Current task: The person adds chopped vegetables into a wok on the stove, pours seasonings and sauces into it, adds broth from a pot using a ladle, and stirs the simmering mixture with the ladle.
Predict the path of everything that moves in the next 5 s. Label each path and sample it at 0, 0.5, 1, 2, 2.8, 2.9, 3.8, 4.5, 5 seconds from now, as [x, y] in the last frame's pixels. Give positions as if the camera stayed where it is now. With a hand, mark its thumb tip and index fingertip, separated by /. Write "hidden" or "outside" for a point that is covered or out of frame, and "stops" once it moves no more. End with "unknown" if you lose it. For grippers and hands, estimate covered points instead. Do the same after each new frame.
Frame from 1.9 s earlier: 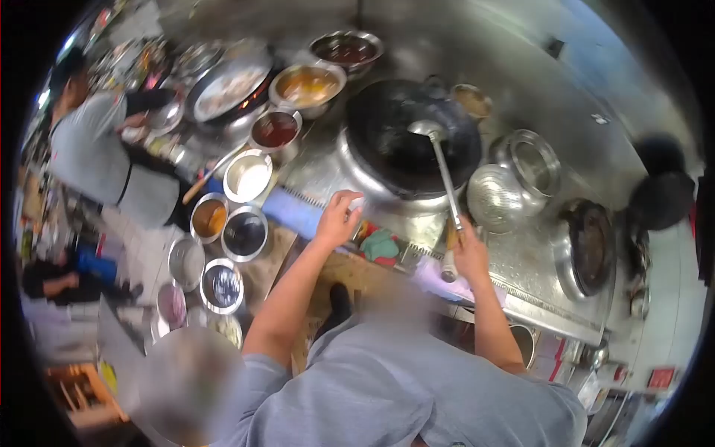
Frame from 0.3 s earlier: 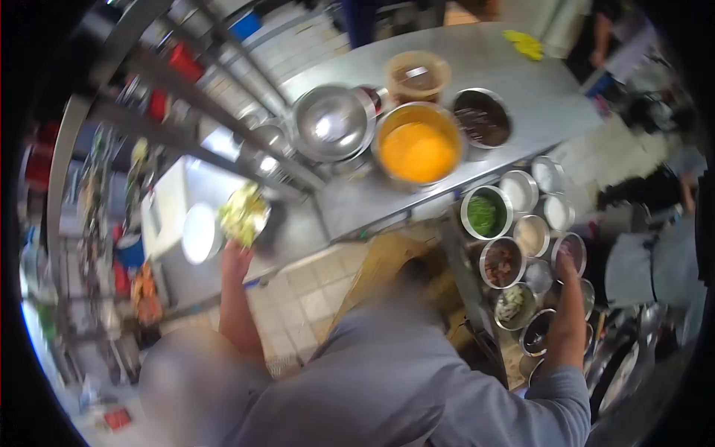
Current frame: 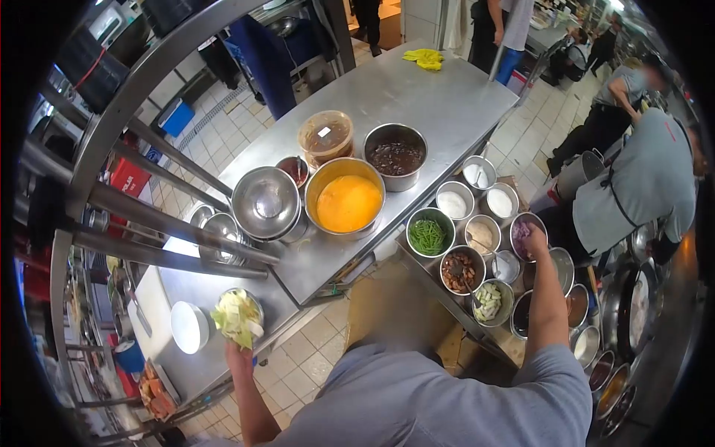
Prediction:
long steel ladle with wooden handle: hidden hidden outside outside hidden hidden outside [553, 446] [558, 382]
small steel bowl: [239, 316] [307, 304] [405, 349] outside hidden hidden hidden [186, 251] [123, 266]
chopped cabbage and mixed vegetables: [236, 317] [292, 300] [378, 274] outside outside outside outside outside outside
handful of sliced red onion: [525, 232] [556, 232] hidden hidden hidden hidden hidden hidden hidden
left hand: [233, 336]/[235, 329] [282, 316]/[286, 301] [335, 294]/[356, 286] outside unknown
right hand: [523, 236]/[524, 228] [555, 231]/[558, 230] unknown

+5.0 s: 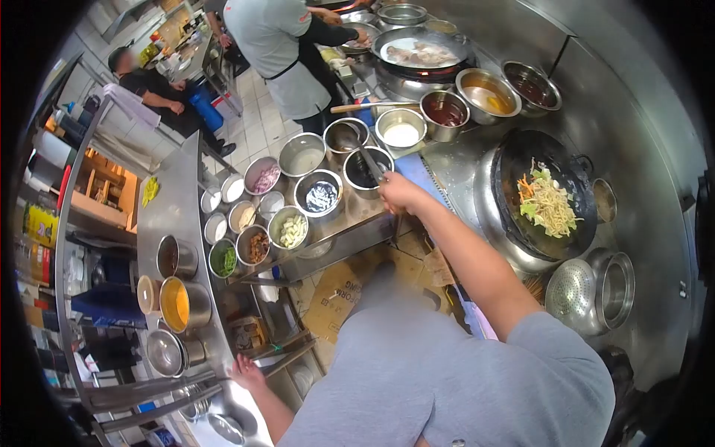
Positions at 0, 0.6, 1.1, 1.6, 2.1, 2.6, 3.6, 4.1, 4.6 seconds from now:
long steel ladle with wooden handle: [371, 164] [488, 171] [557, 258] [542, 276] [537, 238] [543, 236] outside [459, 434] outside
black wok: [546, 196] [546, 196] [547, 194] [529, 197] [537, 202] [537, 201] [553, 199] [549, 193] [556, 198]
chopped cabbage and mixed vegetables: [546, 201] [546, 201] [546, 201] [529, 212] [552, 201] [549, 199] [543, 195] stops
left hand: [227, 368]/[234, 360] [434, 222]/[434, 222] [522, 235]/[518, 231] [521, 250]/[514, 243] [505, 256]/[497, 251] [507, 258]/[500, 253] [515, 222]/[510, 215] [517, 220]/[507, 214] [519, 226]/[518, 221]
right hand: [381, 191]/[382, 190] [480, 252]/[480, 234] [517, 293]/[528, 287] [518, 376]/[535, 348] [517, 314]/[534, 293] [528, 295]/[539, 279] outside [446, 425]/[445, 424] outside

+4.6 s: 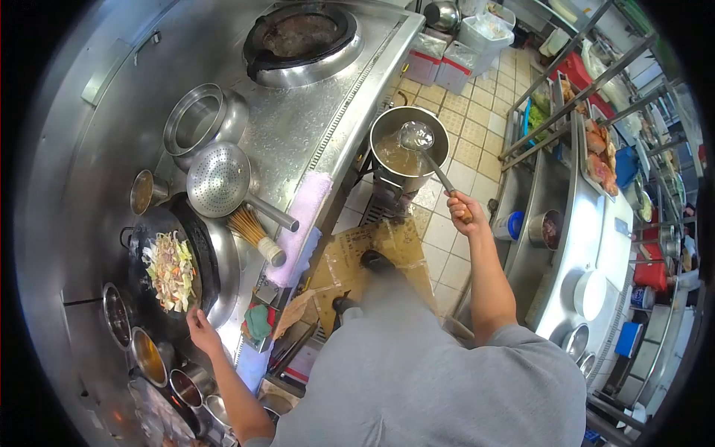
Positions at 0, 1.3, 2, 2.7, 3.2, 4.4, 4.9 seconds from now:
long steel ladle with wooden handle: [437, 171] [175, 290] [389, 160] [417, 166] [434, 174] [162, 295] [231, 223]
black wok: [163, 265] [158, 296] [168, 274] [166, 264] [167, 266] [164, 286] [165, 282]
right hand: [457, 191]/[449, 192] [201, 298]/[199, 290] [418, 224]/[419, 200] [419, 181]/[419, 182] [455, 190]/[453, 193] [189, 288]/[187, 291] [283, 265]/[278, 242]

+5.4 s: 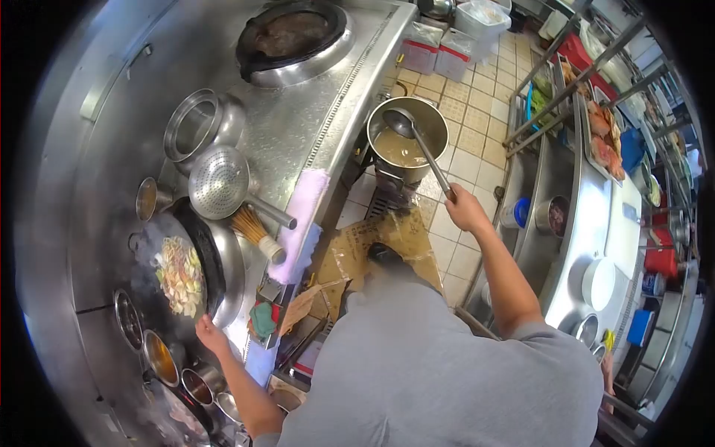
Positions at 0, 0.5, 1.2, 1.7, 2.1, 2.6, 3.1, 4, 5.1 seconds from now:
long steel ladle with wooden handle: [428, 156] [416, 157] [383, 165] [183, 263] [175, 284] [169, 311] [165, 269] [199, 302] [256, 406]
left hand: [205, 317]/[208, 316] [203, 316]/[205, 319] [200, 326]/[197, 321] [257, 371]/[264, 370] [255, 388]/[264, 385] [203, 324]/[200, 321] [204, 319]/[204, 314] [204, 321]/[205, 318] outside
right hand: [448, 200]/[451, 192] [423, 173]/[423, 174] [435, 200]/[430, 195] [241, 264]/[226, 267] [205, 292]/[202, 280] [199, 309]/[190, 299] [200, 281]/[195, 266] [259, 311]/[230, 296] [277, 361]/[268, 363]

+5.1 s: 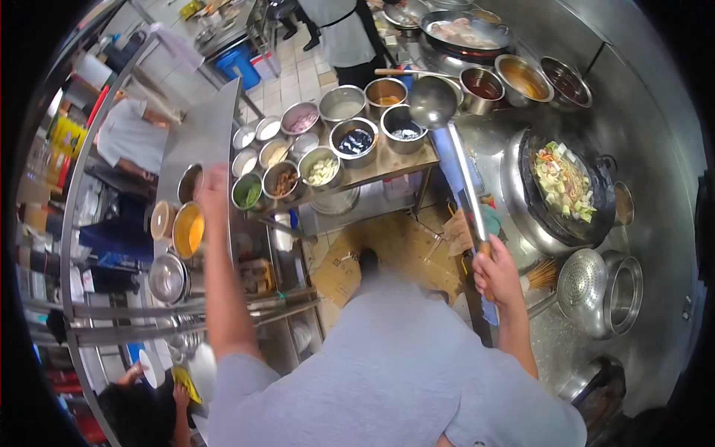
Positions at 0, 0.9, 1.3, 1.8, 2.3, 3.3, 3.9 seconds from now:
long steel ladle with wooden handle: [463, 173] [373, 178] [368, 179] [473, 181] [592, 250] [580, 265] [579, 252]
sauce squeeze bottle with red cap: hidden [38, 229] [41, 227] [108, 192] [462, 154] [568, 141] [560, 137]
left hand: [219, 171]/[220, 169] [42, 247]/[39, 268] [35, 240]/[32, 251] [111, 200]/[110, 181] [466, 167]/[464, 147] [557, 144]/[569, 134] [544, 137]/[565, 129]
right hand: [481, 254]/[481, 234] [391, 233]/[397, 215] [380, 230]/[382, 220] [489, 253]/[476, 238] [558, 285]/[567, 279] [556, 299]/[559, 294] [558, 286]/[560, 285]

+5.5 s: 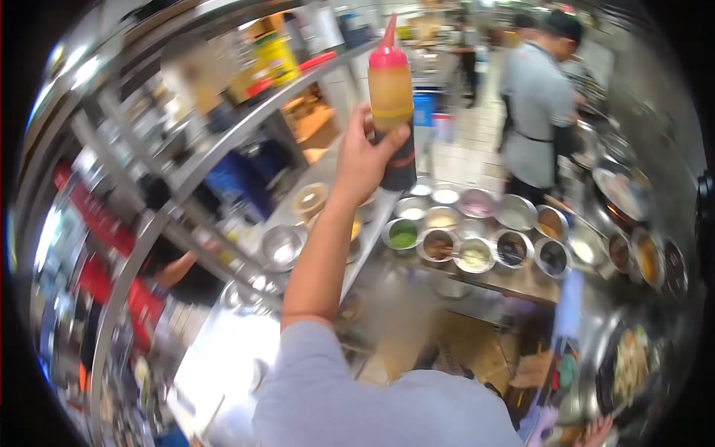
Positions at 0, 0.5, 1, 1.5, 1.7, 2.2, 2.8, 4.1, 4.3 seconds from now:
long steel ladle with wooden handle: hidden [608, 328] [557, 302] [553, 297] [560, 298] [571, 297] [636, 367] [620, 405] [625, 380]
left hand: [399, 129]/[378, 107] [180, 98]/[161, 102] [350, 213]/[334, 194] [380, 345]/[376, 338] [388, 327]/[383, 321] [397, 332]/[395, 327] [431, 326]/[429, 325] [611, 374]/[611, 370] [608, 374]/[614, 371]
right hand: [604, 417]/[601, 420] [589, 384]/[591, 378] [545, 345]/[554, 335] [547, 333]/[553, 326] [560, 332]/[563, 326] [577, 335]/[574, 329] [610, 408]/[614, 399] [584, 437]/[599, 434] [588, 409]/[601, 408]

